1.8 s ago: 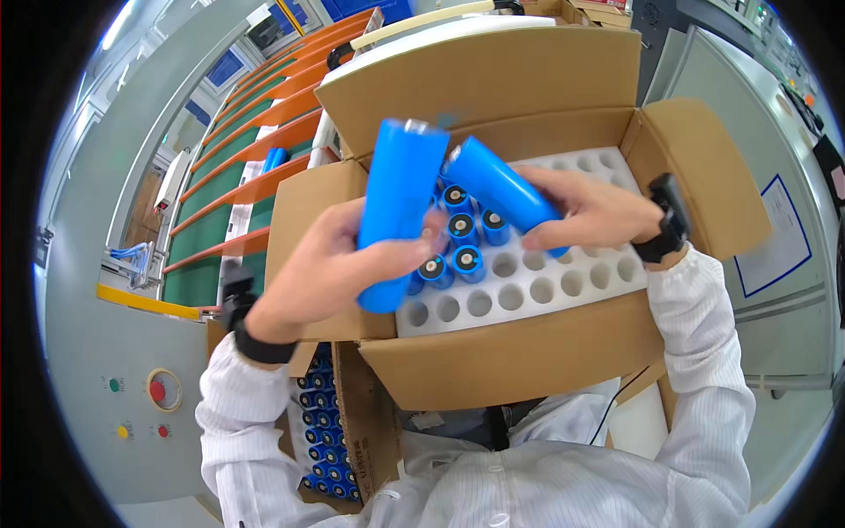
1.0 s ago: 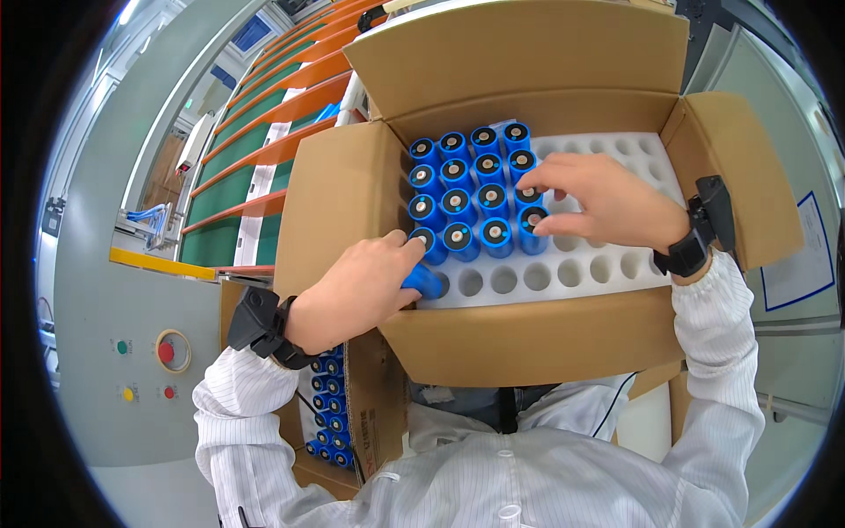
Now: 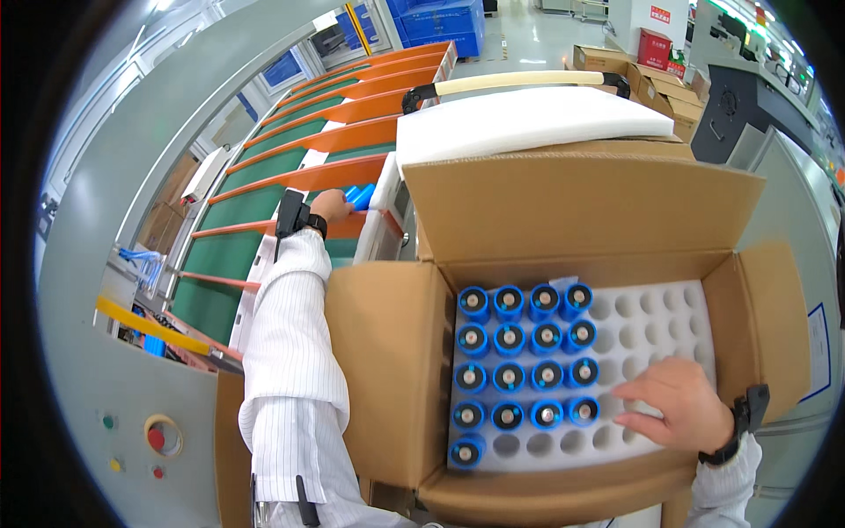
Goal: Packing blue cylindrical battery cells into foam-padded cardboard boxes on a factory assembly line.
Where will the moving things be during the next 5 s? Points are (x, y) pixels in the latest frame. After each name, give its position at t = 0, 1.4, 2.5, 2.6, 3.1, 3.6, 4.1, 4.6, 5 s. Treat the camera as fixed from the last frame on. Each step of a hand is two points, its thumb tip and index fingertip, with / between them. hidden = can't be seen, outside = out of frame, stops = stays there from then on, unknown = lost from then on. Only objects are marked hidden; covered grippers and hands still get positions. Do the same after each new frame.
blue cylindrical battery cell: (351, 195) (478, 445) (506, 450) stops
blue cylindrical battery cell: (364, 197) (585, 411) (547, 444) stops
blue cylindrical battery cell: hidden hidden hidden hidden hidden (347, 172) (638, 412) (586, 425) (578, 434)
left hand: (350, 210)/(341, 206) (489, 476)/(481, 433) (394, 202)/(382, 190) (368, 186)/(358, 182) (375, 207)/(367, 207) (362, 186)/(363, 146) (536, 441)/(544, 350) (493, 370)/(472, 335) (493, 373)/(477, 342)
right hand: (621, 423)/(622, 400) (607, 455)/(575, 392) (555, 480)/(545, 452) (550, 488)/(542, 458) (559, 478)/(552, 451) (579, 448)/(583, 355) (677, 400)/(661, 379) (583, 441)/(581, 414) (596, 359)/(603, 346)

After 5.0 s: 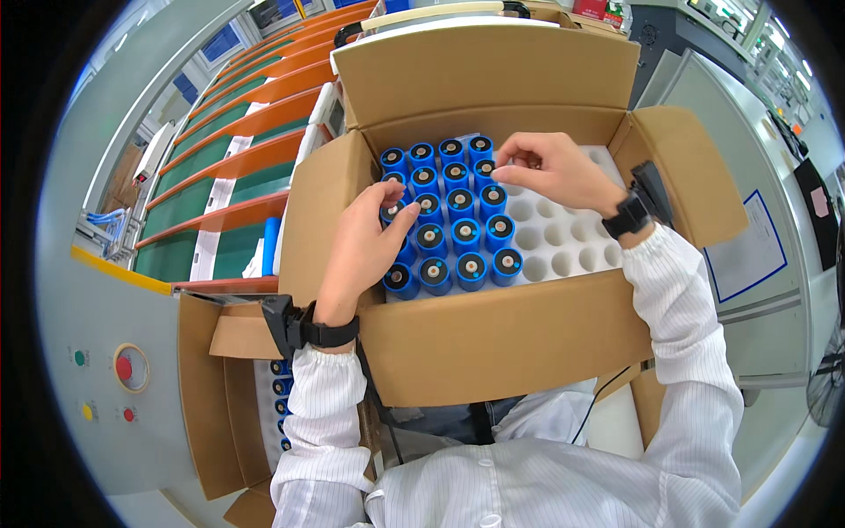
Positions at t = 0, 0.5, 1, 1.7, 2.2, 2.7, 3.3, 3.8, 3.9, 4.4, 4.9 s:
left hand: (414, 208)/(399, 189) (412, 213)/(403, 201) (411, 212)/(404, 202) (400, 207)/(402, 201) (401, 206)/(403, 200) (409, 208)/(407, 202) (416, 207)/(414, 199) (410, 213)/(409, 206) (410, 210)/(409, 201) (408, 215)/(407, 208) (414, 208)/(413, 203)
right hand: (500, 177)/(506, 172) (509, 194)/(519, 189) (512, 193)/(522, 192) (517, 185)/(515, 186) (516, 189)/(515, 188) (519, 189)/(519, 189) (523, 192)/(522, 190) (516, 199)/(512, 192) (515, 200)/(513, 194) (513, 205)/(510, 197) (523, 197)/(522, 194)

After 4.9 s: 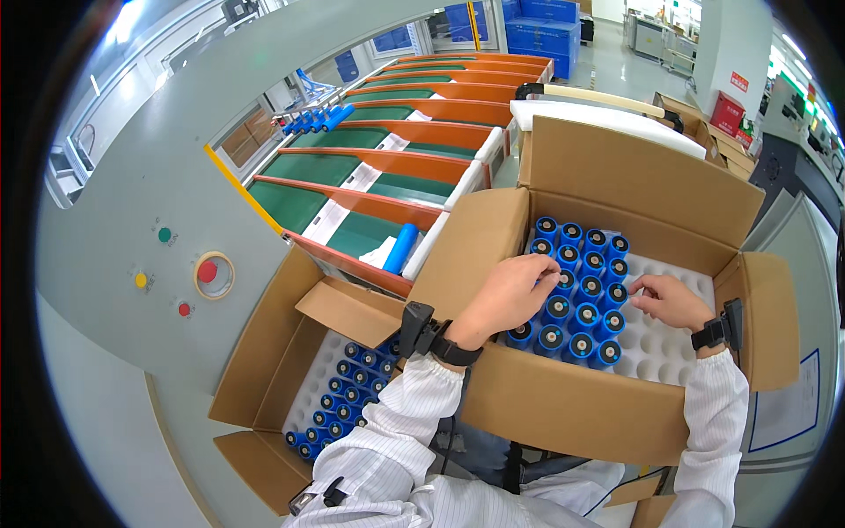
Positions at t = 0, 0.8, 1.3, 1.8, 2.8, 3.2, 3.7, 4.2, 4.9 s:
blue cylindrical battery cell: hidden hidden hidden hidden (429, 145) (414, 138) (578, 131) (655, 235) (639, 256)
blue cylindrical battery cell: hidden hidden hidden hidden (440, 150) (434, 136) (598, 144) (671, 265) (658, 255)
left hand: (556, 278)/(554, 272) (558, 278)/(556, 272) (558, 280)/(555, 272) (476, 222)/(469, 222) (449, 172)/(440, 154) (470, 159)/(459, 153) (583, 120)/(592, 131) (665, 247)/(651, 244) (633, 263)/(644, 238)
right hand: (636, 302)/(636, 298) (637, 303)/(637, 299) (636, 303)/(636, 298) (636, 304)/(636, 295) (629, 324)/(633, 309) (627, 311)/(629, 302) (682, 242)/(652, 224) (674, 282)/(678, 264) (664, 252)/(669, 231)

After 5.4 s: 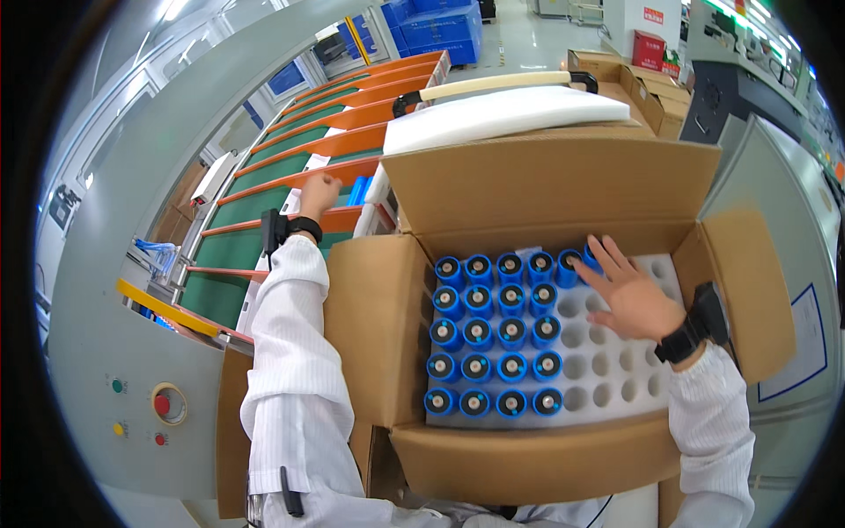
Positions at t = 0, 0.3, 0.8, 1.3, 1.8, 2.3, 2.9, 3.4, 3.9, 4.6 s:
blue cylindrical battery cell: (357, 191) (364, 186) (336, 191) (393, 179) (571, 276) (576, 292) (577, 290) (575, 298) stops
blue cylindrical battery cell: (367, 190) (373, 188) (355, 184) (455, 176) (648, 250) (614, 287) (609, 285) (602, 296) stops
left hand: (338, 177)/(332, 181) (373, 198)/(366, 195) (367, 186)/(356, 190) (372, 177)/(419, 196) (571, 313)/(557, 292) (559, 304)/(560, 272) (576, 295)/(582, 257) (548, 267)/(543, 249) (563, 274)/(553, 258) (560, 273)/(552, 256)
right hand: (593, 318)/(578, 261) (602, 324)/(591, 266) (600, 305)/(596, 248) (588, 294)/(560, 258) (653, 252)/(638, 256) (622, 289)/(624, 261) (618, 277)/(616, 253) (619, 278)/(614, 262) (630, 282)/(624, 269) (625, 288)/(622, 273)

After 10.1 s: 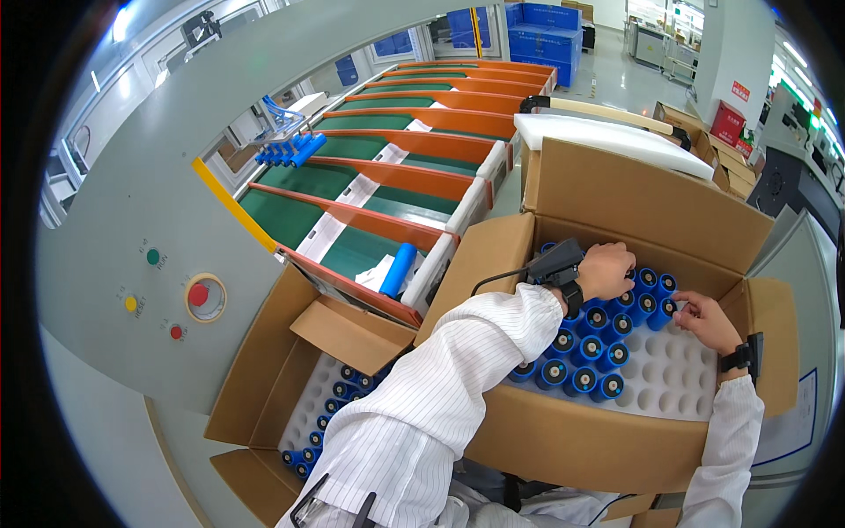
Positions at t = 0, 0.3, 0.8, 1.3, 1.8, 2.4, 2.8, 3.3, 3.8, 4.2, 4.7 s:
blue cylindrical battery cell: (309, 150) (309, 150) (309, 150) (403, 184) (456, 207) (270, 324) (280, 425) (297, 438) (294, 443) hidden hidden
right hand: (676, 317)/(674, 301) (677, 317)/(675, 301) (677, 316)/(675, 301) (682, 319)/(678, 303) (688, 324)/(684, 309) (693, 306)/(685, 288) (693, 303)/(686, 286) (693, 309)/(687, 291) (686, 321)/(681, 301) (671, 339)/(668, 317) (676, 343)/(676, 322)

